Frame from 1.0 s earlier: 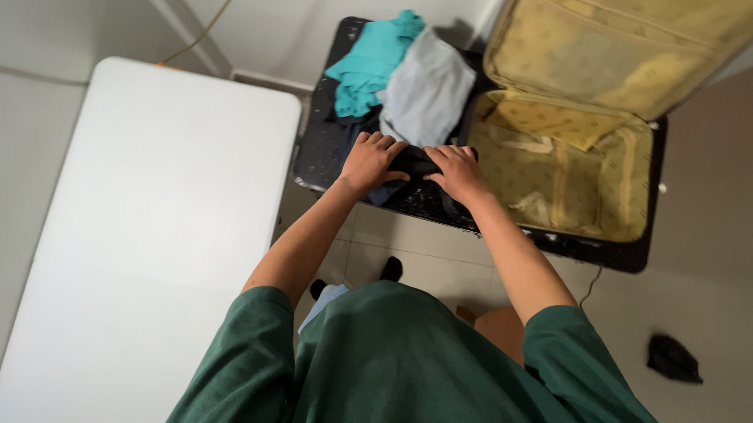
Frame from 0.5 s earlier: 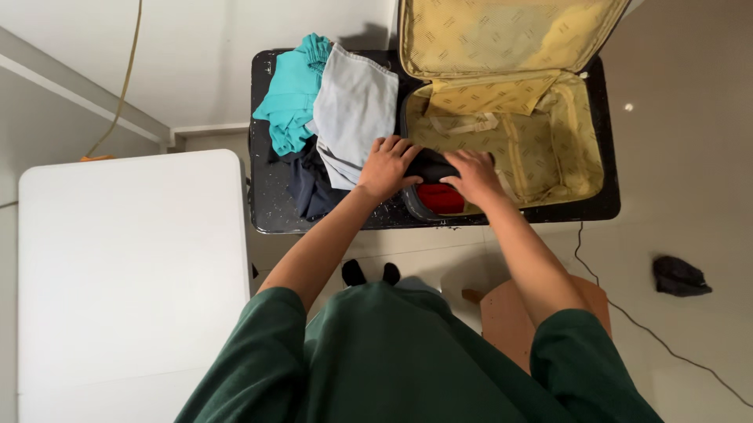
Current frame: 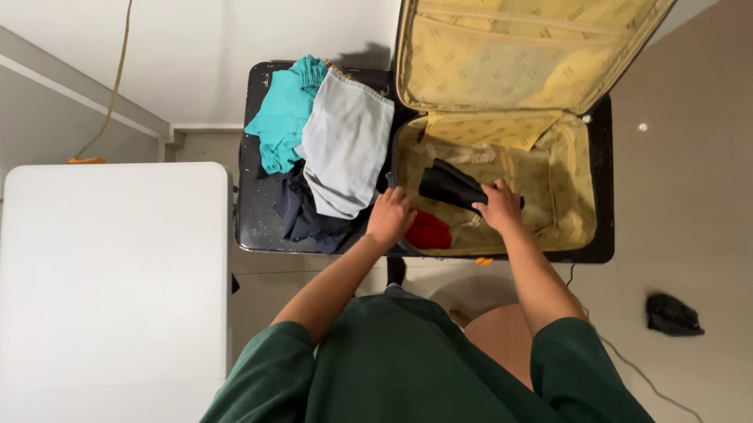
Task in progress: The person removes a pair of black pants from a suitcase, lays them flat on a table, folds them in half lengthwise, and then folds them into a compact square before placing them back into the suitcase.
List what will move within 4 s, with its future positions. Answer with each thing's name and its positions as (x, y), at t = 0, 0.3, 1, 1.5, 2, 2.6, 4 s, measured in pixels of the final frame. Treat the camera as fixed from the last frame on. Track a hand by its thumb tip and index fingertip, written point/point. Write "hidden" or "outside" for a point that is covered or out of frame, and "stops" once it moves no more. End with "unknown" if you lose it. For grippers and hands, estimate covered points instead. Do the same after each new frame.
folded black pants: (466, 190) (458, 175) (443, 157) (446, 159) (452, 160) (450, 165) (449, 157)
left hand: (414, 213)/(412, 195) (414, 220)/(417, 189) (425, 214)/(429, 194) (434, 187)/(437, 171) (431, 181)/(435, 158) (430, 172)/(428, 155) (436, 174)/(434, 150)
right hand: (475, 203)/(483, 183) (469, 186)/(470, 166) (458, 160)/(455, 141) (458, 159)/(464, 146) (461, 175)/(466, 152) (467, 169)/(458, 150) (459, 178)/(460, 150)

